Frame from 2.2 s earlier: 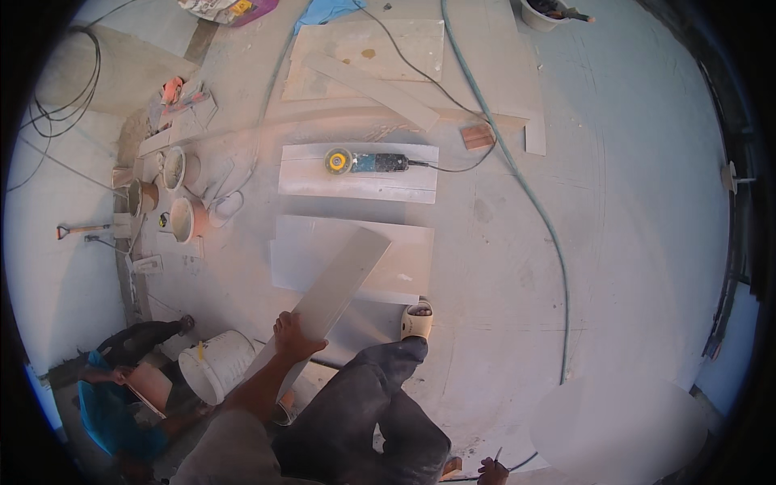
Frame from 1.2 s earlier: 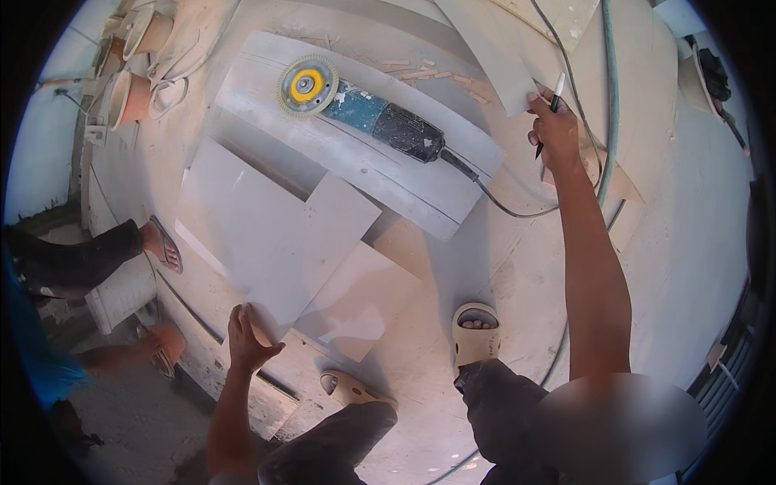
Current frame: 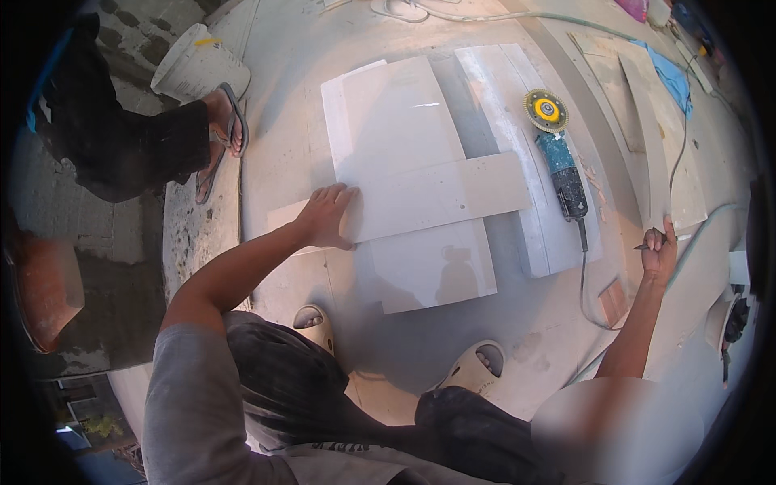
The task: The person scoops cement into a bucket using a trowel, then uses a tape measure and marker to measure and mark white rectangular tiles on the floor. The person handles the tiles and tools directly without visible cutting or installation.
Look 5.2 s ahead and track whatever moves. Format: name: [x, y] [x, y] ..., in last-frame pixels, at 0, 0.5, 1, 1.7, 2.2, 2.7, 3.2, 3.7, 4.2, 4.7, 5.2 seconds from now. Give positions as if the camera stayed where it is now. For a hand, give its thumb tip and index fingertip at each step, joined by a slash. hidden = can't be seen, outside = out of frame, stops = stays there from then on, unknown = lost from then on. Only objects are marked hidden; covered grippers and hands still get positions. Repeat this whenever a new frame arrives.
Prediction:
long narrow tile strip: [650, 133] [594, 140] [380, 221] [345, 200] [337, 220] [356, 224] [365, 237] [364, 232] stops
black and white marker: [652, 245] [607, 312] [488, 334] [442, 297] [392, 360] [419, 345] stops
white marker cap: [617, 255] [578, 279] [503, 318] [458, 255] [375, 360] [408, 332] [408, 343] stops
left hand: [350, 249]/[352, 188] [347, 245]/[347, 184] [330, 139]/[347, 141] [317, 111]/[331, 121] [319, 117]/[336, 143] [352, 160]/[354, 173] [367, 202]/[334, 208] [364, 200]/[334, 177] [363, 188]/[343, 187] [355, 182]/[340, 186] [356, 183]/[342, 186]
right hand: [667, 220]/[665, 224] [637, 268]/[628, 262] [447, 327]/[448, 299] [337, 307]/[366, 252] [364, 357]/[368, 308] [396, 352]/[404, 342] [402, 360]/[412, 364] stops

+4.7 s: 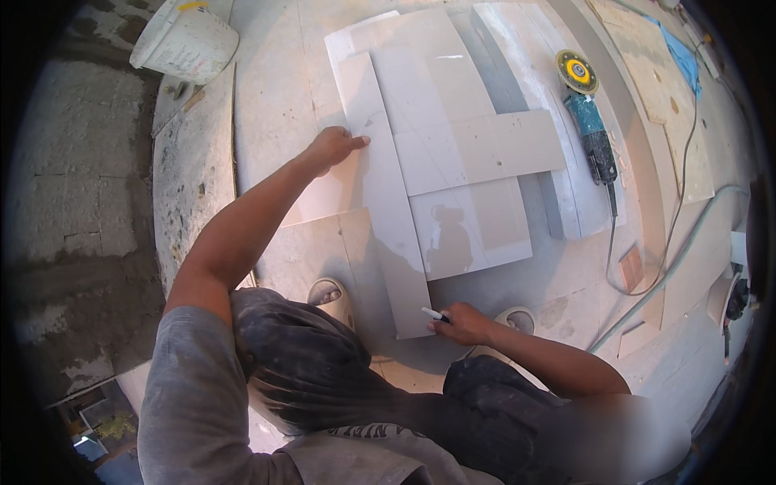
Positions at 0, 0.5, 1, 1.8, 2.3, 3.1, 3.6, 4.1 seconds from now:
black and white marker: [445, 319] [445, 318] [446, 319] [448, 316] [435, 145] [414, 157] [450, 246] [434, 280]
white marker cap: [430, 313] [431, 312] [432, 313] [434, 310] [461, 157] [427, 169] [456, 233] hidden
left hand: [369, 140]/[350, 145] [372, 141]/[352, 145] [374, 142]/[352, 141] [386, 178]/[366, 121] [387, 178]/[365, 119] [388, 180]/[367, 121] [387, 178]/[366, 122] [372, 154]/[344, 116]
right hand: [428, 327]/[440, 331] [428, 327]/[440, 330] [431, 329]/[443, 332] [432, 323]/[446, 328] [427, 146]/[430, 145] [411, 165]/[413, 155] [432, 235]/[436, 235] [417, 282]/[424, 283]

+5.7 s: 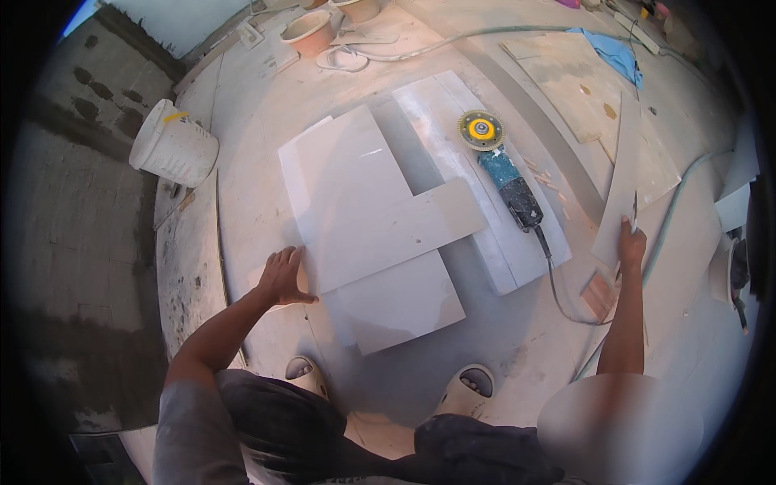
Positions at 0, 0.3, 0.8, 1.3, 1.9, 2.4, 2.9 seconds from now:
black and white marker: [633, 226] [638, 262] [477, 283] [474, 275] [479, 251] [577, 209] hidden
white marker cap: hidden hidden [458, 280] [425, 280] [432, 275] [546, 192] hidden
left hand: [312, 301]/[298, 246] [309, 296]/[295, 241] [423, 294]/[426, 264] [415, 296]/[407, 293] [426, 283]/[428, 288] [392, 269]/[384, 229] [322, 297]/[311, 236]
right hand: [625, 215]/[628, 228] [637, 228]/[638, 235] [477, 290]/[482, 286] [467, 278]/[474, 267] [496, 230]/[491, 233] [601, 210]/[585, 214] [455, 283]/[468, 276]

